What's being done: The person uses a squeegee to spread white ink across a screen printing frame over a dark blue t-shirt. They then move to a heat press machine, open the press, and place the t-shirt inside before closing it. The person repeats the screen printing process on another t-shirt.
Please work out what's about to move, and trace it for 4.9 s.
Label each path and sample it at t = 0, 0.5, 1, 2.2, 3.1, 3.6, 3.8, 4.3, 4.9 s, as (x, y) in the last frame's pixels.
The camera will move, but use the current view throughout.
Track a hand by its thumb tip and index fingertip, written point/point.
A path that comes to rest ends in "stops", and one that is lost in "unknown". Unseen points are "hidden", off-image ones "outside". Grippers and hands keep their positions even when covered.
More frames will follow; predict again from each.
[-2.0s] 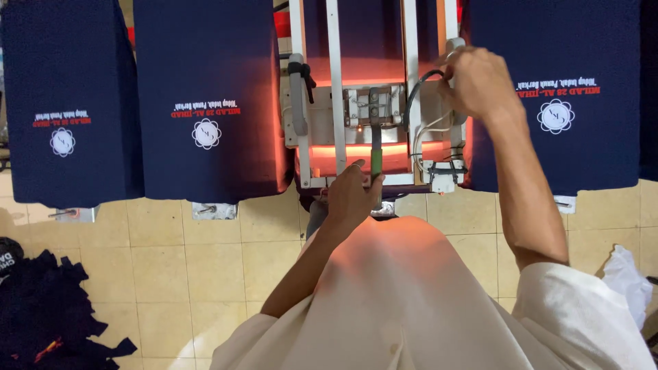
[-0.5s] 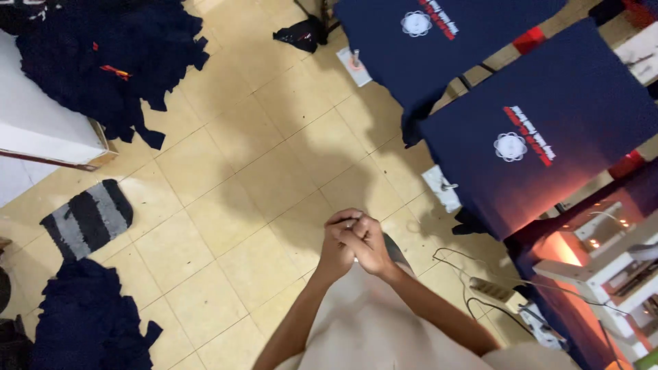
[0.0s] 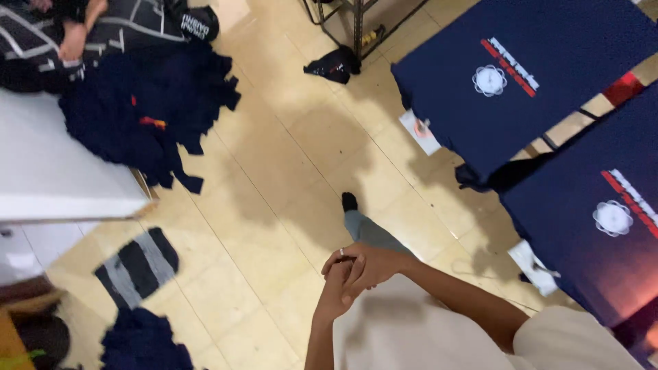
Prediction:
left hand: (363, 262)/(364, 288) (295, 78)/(290, 90) outside outside outside outside outside outside outside
right hand: (349, 302)/(327, 280) (268, 98)/(284, 95) outside outside outside outside outside outside outside

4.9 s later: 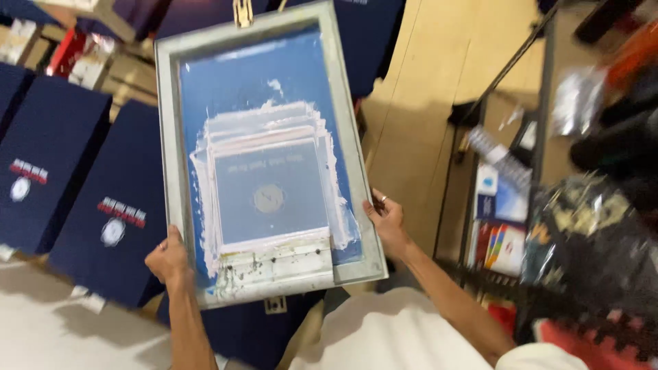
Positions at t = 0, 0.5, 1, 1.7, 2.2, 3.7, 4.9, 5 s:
screen printing frame with blue mesh: (265, 156) (233, 132) (167, 82) (241, 78) (211, 62) (273, 96) (276, 125) (270, 110)
left hand: (172, 226)/(173, 238) (211, 249)/(217, 253) (267, 121)/(274, 128) (350, 29)/(353, 41) (328, 22)/(328, 32) (356, 46)/(350, 51) (352, 63)/(358, 67) (333, 52)/(349, 55)
right hand: (355, 199)/(364, 186) (328, 91)/(324, 85) outside outside outside (187, 98)/(180, 75) (200, 97)/(198, 95) (203, 74)/(195, 80)

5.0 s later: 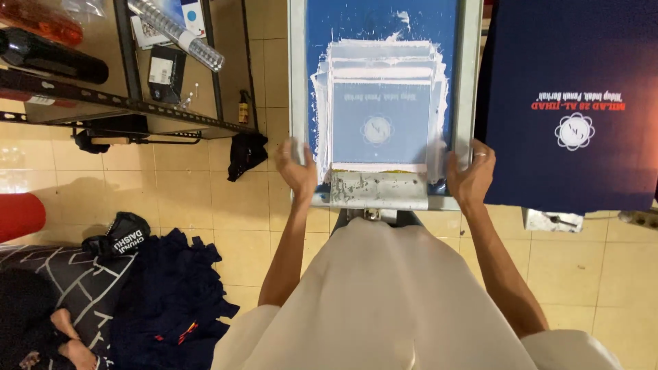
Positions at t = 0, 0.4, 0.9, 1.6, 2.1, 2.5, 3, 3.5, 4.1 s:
metal squeegee: (378, 189) (379, 184) (383, 99) (378, 158) (378, 181) (377, 85) (372, 182) (377, 94) (374, 124)
left hand: (308, 151)/(293, 145) (345, 193)/(353, 180) (340, 106)/(350, 100) (338, 158)/(347, 151) (346, 172)/(348, 176) (343, 92)/(349, 80) (344, 176)/(348, 175) (343, 94)/(347, 91) (347, 120)/(349, 123)
right hand: (450, 155)/(462, 149) (416, 197)/(410, 184) (420, 99)/(420, 102) (415, 156)/(413, 152) (405, 192)/(400, 176) (410, 86)/(404, 80) (404, 190)/(398, 177) (410, 96)/(407, 97) (410, 130)/(403, 125)

